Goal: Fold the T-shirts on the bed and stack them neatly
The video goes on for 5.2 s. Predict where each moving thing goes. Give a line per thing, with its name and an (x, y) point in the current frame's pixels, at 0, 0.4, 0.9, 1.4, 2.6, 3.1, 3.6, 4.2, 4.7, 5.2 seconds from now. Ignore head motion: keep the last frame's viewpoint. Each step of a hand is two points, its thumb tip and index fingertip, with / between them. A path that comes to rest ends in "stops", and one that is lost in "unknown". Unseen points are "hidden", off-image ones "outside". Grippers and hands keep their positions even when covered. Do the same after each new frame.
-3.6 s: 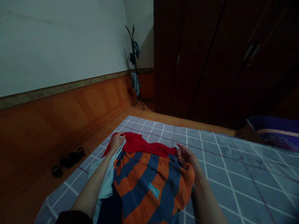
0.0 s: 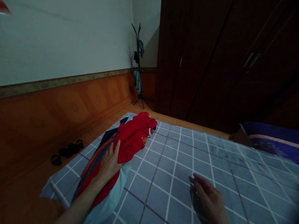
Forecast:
pile of T-shirts: (117, 156) (127, 147) stops
red T-shirt with white print: hidden hidden hidden (125, 143) (124, 149) (126, 154) (151, 188) (167, 209) (188, 219) (177, 205)
left hand: (121, 160)/(119, 141) (116, 157)/(124, 151) (137, 146)/(135, 139) (127, 139)/(130, 139) (113, 143)/(114, 142) (150, 176)/(150, 181) outside (176, 171)/(178, 166) (187, 143)/(183, 144) (166, 147)/(168, 142)
right hand: (193, 182)/(192, 177) (194, 183)/(192, 179) (195, 183)/(192, 179) (195, 183)/(193, 180) (192, 182)/(192, 179) (179, 178)/(177, 175) (194, 195)/(186, 186) outside outside outside

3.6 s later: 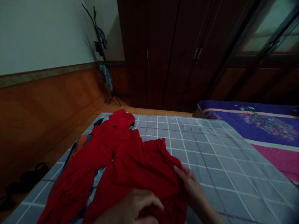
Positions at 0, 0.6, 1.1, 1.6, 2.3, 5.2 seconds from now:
red T-shirt with white print: (138, 177) (156, 187) (171, 185) (163, 180) (163, 186) (163, 173)
left hand: (154, 212)/(161, 201) (158, 154)/(159, 149) (161, 127)/(159, 129) (146, 137)/(147, 131) (126, 161)/(124, 158) (118, 175)/(123, 166)
right hand: (173, 166)/(166, 162) (229, 193)/(212, 185) (235, 179)/(227, 167) (208, 195)/(208, 183) outside unknown

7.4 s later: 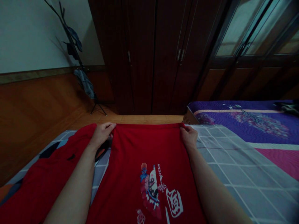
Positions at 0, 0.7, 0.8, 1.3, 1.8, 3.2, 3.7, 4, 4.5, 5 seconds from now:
red T-shirt with white print: (149, 184) (148, 183) (148, 183) (148, 183) (149, 184) outside outside outside outside outside
left hand: (115, 125)/(115, 129) (119, 131)/(116, 128) (120, 132)/(116, 127) (115, 129)/(113, 128) (139, 143)/(137, 133) unknown
right hand: (181, 127)/(181, 127) (179, 127)/(180, 128) (180, 126)/(180, 127) (181, 127)/(182, 128) (159, 136)/(165, 129) outside outside outside outside outside

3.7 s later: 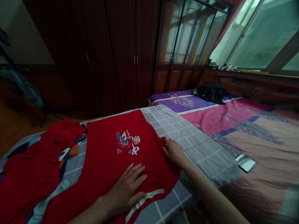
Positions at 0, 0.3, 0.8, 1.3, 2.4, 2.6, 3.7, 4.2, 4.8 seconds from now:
left hand: (143, 195)/(149, 178) (143, 204)/(148, 181) (142, 213)/(149, 203) (145, 205)/(145, 209) (146, 206)/(149, 211) (146, 206)/(149, 211) (145, 206)/(149, 210) (145, 204)/(149, 208) (41, 212)/(48, 203)
right hand: (165, 147)/(165, 147) (172, 144)/(175, 148) (181, 145)/(182, 146) (184, 148)/(186, 150) (160, 163)/(157, 166) (169, 165)/(165, 166) (169, 152)/(164, 144) (153, 156)/(156, 140) (112, 209)/(102, 179)

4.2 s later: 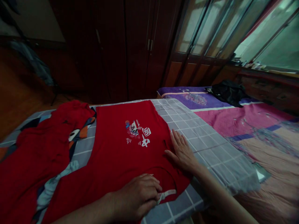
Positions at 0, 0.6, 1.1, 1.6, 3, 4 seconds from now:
red T-shirt with white print: (131, 149) (133, 152) (135, 149) (138, 149) stops
left hand: (158, 201)/(161, 206) (51, 191)/(58, 182) (51, 202)/(48, 210) (81, 181)/(82, 183) (119, 183)/(116, 161) outside/(122, 210)
right hand: (164, 151)/(169, 134) (123, 200)/(113, 167) outside/(97, 210) outside outside (193, 179)/(178, 174)

